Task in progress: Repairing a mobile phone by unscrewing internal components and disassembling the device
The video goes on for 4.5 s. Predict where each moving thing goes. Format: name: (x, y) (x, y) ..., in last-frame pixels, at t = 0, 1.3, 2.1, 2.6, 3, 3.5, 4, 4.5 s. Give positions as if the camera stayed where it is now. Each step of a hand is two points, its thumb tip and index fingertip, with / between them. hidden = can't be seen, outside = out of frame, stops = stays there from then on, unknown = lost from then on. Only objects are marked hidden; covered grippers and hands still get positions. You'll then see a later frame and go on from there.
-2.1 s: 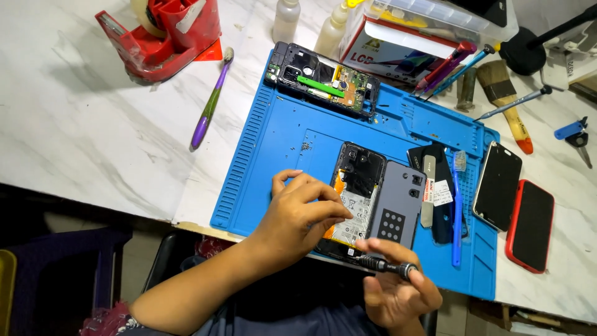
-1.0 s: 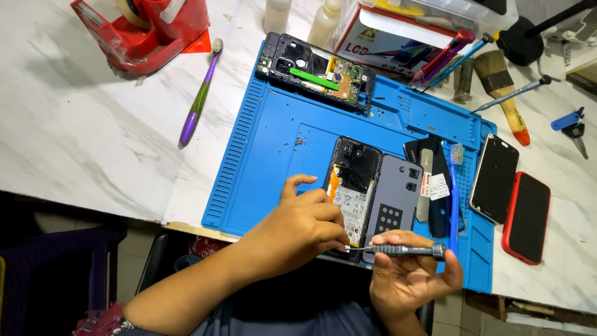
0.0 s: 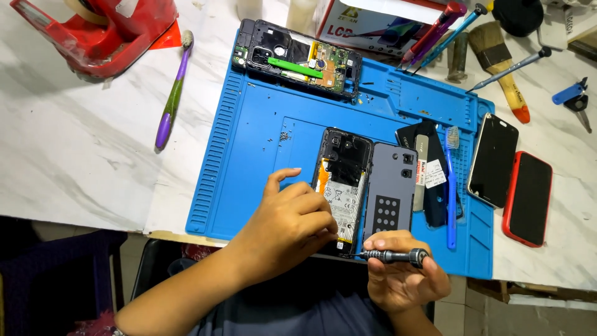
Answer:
dark metal precision screwdriver: (390, 256) (375, 280) (381, 264) (379, 269) (377, 274) (396, 252) (461, 251) (464, 228)
left hand: (337, 231)/(326, 235) (335, 225)/(330, 230) (334, 227)/(332, 230) (336, 230)/(332, 234) (336, 233)/(334, 236) (339, 229)/(336, 233) (355, 217)/(350, 231) (394, 216)/(383, 218)
right hand: (375, 258)/(426, 265) (355, 287)/(396, 302) (364, 279)/(409, 279) (375, 275)/(410, 274) (361, 275)/(403, 279) (380, 259)/(433, 256) (428, 240)/(506, 275) (431, 221)/(501, 236)

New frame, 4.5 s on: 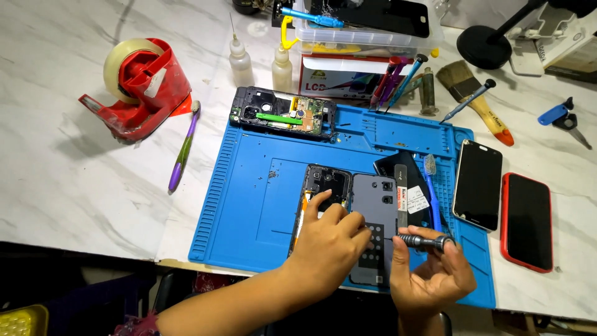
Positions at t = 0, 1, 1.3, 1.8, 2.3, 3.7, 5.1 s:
dark metal precision screwdriver: (422, 242) (415, 246) (403, 250) (397, 248) (394, 249) (307, 263) (296, 291)
left hand: (368, 237)/(358, 239) (262, 199)/(279, 192) (279, 206)/(303, 181) (278, 209)/(304, 184) (279, 204)/(308, 180) (301, 211)/(294, 202) (266, 225)/(284, 197)
right hand: (397, 239)/(448, 245) (394, 241)/(442, 250) (383, 242)/(417, 246) (382, 241)/(410, 243) (379, 245)/(415, 245) (298, 273)/(325, 254) (294, 291)/(307, 303)

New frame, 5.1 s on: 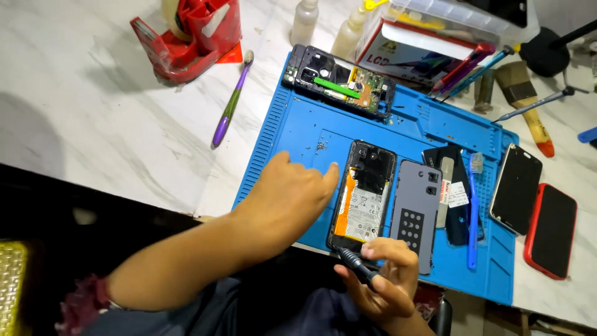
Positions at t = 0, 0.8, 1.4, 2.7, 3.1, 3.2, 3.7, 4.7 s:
dark metal precision screwdriver: (357, 265) (348, 280) (353, 281) hidden hidden hidden (499, 319) (365, 254)
left hand: (312, 195)/(335, 169) (325, 186)/(352, 154) (339, 179)/(365, 148) (320, 260)/(332, 251) (323, 258)/(335, 250) (323, 258)/(335, 248) (323, 255)/(334, 249) (319, 252)/(322, 249)
right hand: (346, 265)/(380, 279) (355, 298)/(354, 270) (361, 301)/(359, 272) unknown

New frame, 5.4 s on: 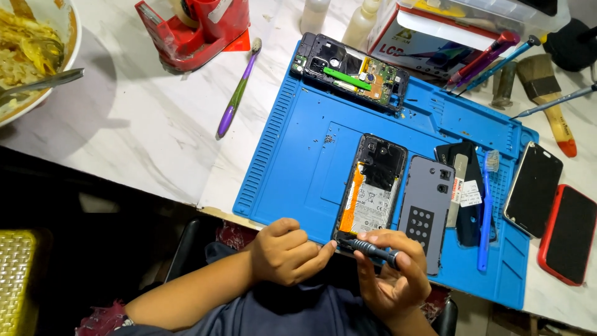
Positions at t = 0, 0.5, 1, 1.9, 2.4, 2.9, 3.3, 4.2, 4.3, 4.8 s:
dark metal precision screwdriver: (371, 250) (371, 250) (355, 243) (359, 230) (357, 240) (363, 242) (365, 236) (476, 252) (473, 260) (455, 265)
right hand: (363, 253)/(403, 255) (361, 253)/(399, 255) (341, 260)/(366, 247) (362, 246)/(379, 225) (351, 250)/(378, 243) (355, 254)/(395, 247) (354, 254)/(395, 244) (464, 243)/(535, 272) (452, 250)/(528, 281) (430, 255)/(504, 290)

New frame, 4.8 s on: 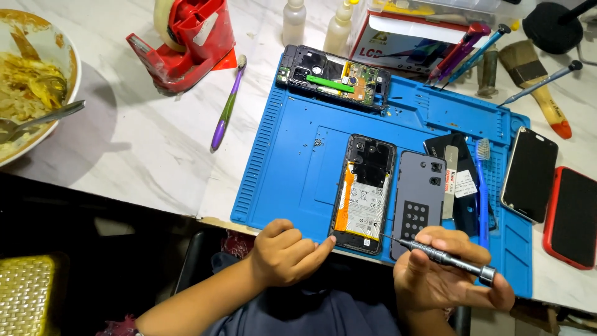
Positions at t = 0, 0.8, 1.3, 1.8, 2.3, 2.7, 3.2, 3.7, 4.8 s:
dark metal precision screwdriver: (442, 257) (372, 241) (371, 239) (356, 241) (356, 240) (363, 237) (363, 245) (366, 241) (424, 301)
left hand: (323, 243)/(332, 243) (324, 249)/(327, 248) (323, 250)/(328, 246) (325, 251)/(331, 246) (326, 251)/(332, 247) (327, 253)/(334, 247) (330, 252)/(333, 248) (330, 252)/(332, 248) (356, 244)/(353, 238)
right hand: (419, 248)/(490, 277) (354, 245)/(408, 245) (352, 245)/(402, 241) (344, 259)/(373, 248) (348, 246)/(368, 241) (354, 249)/(378, 237) (356, 257)/(378, 251) (352, 247)/(384, 241) (407, 284)/(411, 267)

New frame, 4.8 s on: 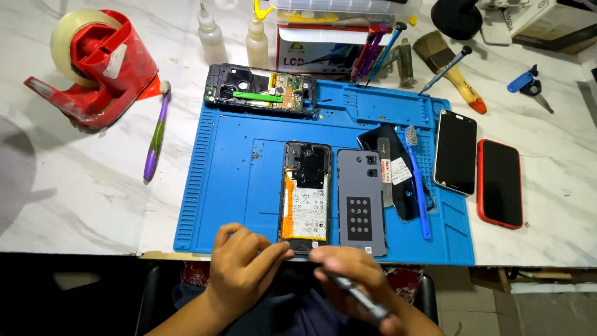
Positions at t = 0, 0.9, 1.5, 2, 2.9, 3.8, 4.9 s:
dark metal precision screwdriver: (354, 291) (404, 169) (404, 168) (397, 171) (334, 158) (298, 148) (299, 150)
left hand: (291, 248)/(288, 244) (340, 213)/(325, 172) (307, 199)/(283, 166) (309, 192)/(284, 158) (284, 194)/(282, 174) (288, 196)/(284, 175) (289, 197)/(287, 178)
right hand: (339, 278)/(337, 261) (379, 185)/(438, 158) (379, 182)/(434, 156) (373, 187)/(424, 160) (322, 181)/(353, 136) (294, 165)/(310, 136) (289, 166)/(302, 136)

